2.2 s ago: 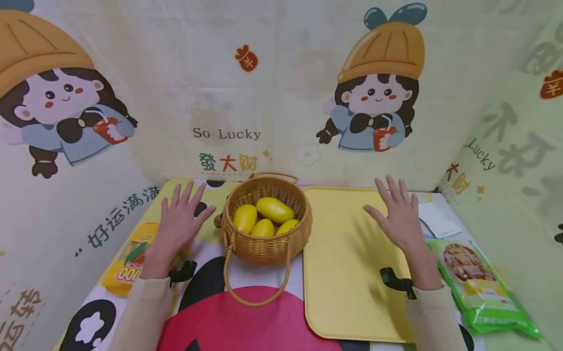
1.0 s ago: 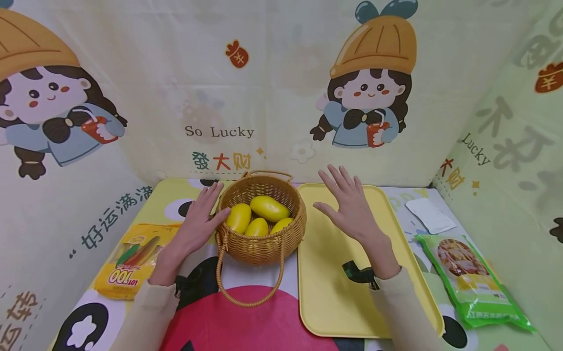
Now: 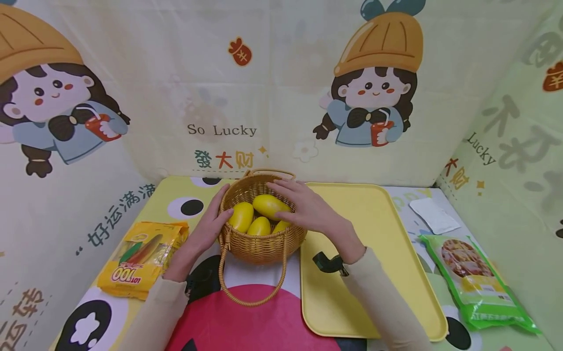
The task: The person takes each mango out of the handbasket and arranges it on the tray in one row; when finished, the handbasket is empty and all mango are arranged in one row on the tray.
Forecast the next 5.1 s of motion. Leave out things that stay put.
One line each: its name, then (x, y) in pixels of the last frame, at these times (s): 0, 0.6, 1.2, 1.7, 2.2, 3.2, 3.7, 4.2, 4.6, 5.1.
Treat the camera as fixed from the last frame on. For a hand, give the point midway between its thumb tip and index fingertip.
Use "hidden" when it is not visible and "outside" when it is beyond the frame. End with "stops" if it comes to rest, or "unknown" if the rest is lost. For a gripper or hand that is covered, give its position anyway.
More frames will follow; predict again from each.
yellow mango: (259, 227) (259, 227) (259, 227) (256, 228) (255, 228) (254, 219) (264, 200) (279, 181) (294, 175) (309, 173)
right hand: (270, 202) (254, 216) (252, 224) (256, 230) (254, 231) (258, 218) (267, 199) (284, 182) (300, 176) (314, 174)

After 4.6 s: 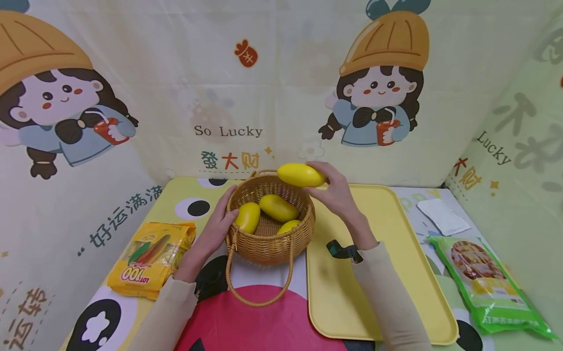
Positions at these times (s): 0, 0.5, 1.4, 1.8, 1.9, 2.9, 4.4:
yellow mango: (301, 175) (315, 172) (325, 184) (325, 187) (325, 189) (319, 192) (317, 193)
right hand: (307, 176) (321, 174) (329, 185) (331, 189) (331, 191) (322, 195) (321, 187)

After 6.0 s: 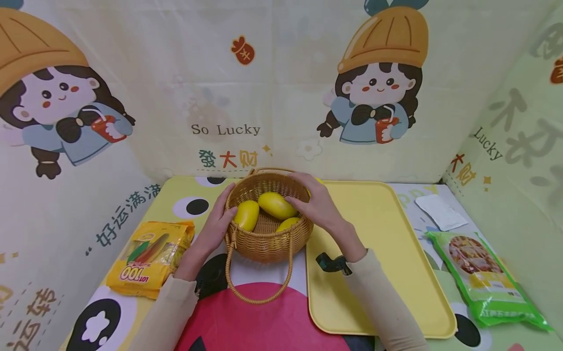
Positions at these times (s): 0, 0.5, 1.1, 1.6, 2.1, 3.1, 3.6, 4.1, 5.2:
yellow mango: (277, 205) (277, 205) (277, 205) (273, 204) (270, 204) (269, 212) (267, 214) (266, 213) (256, 193)
right hand: (286, 188) (267, 193) (262, 194) (264, 200) (267, 205) (268, 213) (267, 213) (266, 212) (259, 194)

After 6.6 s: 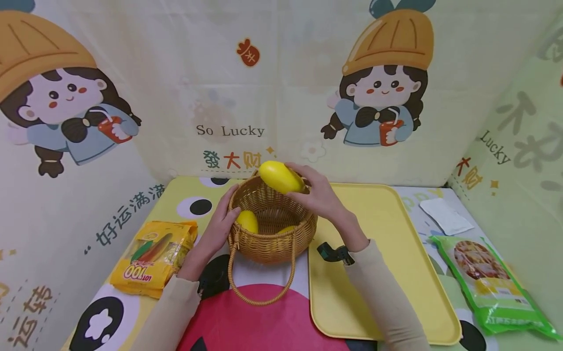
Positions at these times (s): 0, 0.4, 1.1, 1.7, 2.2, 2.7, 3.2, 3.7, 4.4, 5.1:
yellow mango: (281, 177) (295, 176) (315, 172) (329, 171) (338, 176) (340, 182) (342, 190) (341, 193) stops
right hand: (285, 179) (299, 178) (319, 174) (334, 172) (342, 177) (346, 183) (348, 190) (345, 192) (348, 188) (340, 181)

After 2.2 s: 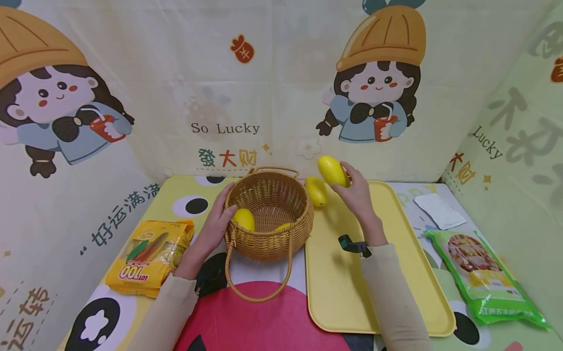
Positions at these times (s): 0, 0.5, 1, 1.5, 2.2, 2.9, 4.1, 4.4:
yellow mango: (333, 173) (336, 179) (337, 186) (337, 189) stops
right hand: (338, 173) (341, 179) (344, 187) (341, 188) (343, 185) (335, 177) (289, 186) (278, 188)

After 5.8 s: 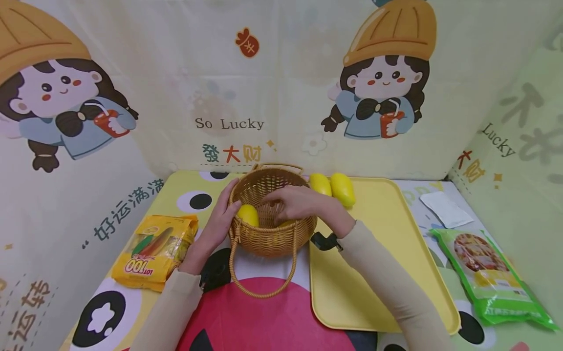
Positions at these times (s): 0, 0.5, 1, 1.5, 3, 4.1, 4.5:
yellow mango: (287, 223) hidden hidden hidden (270, 222) (269, 205) (274, 198)
right hand: (266, 213) (272, 219) (274, 231) (282, 233) (270, 227) (265, 208) (271, 199)

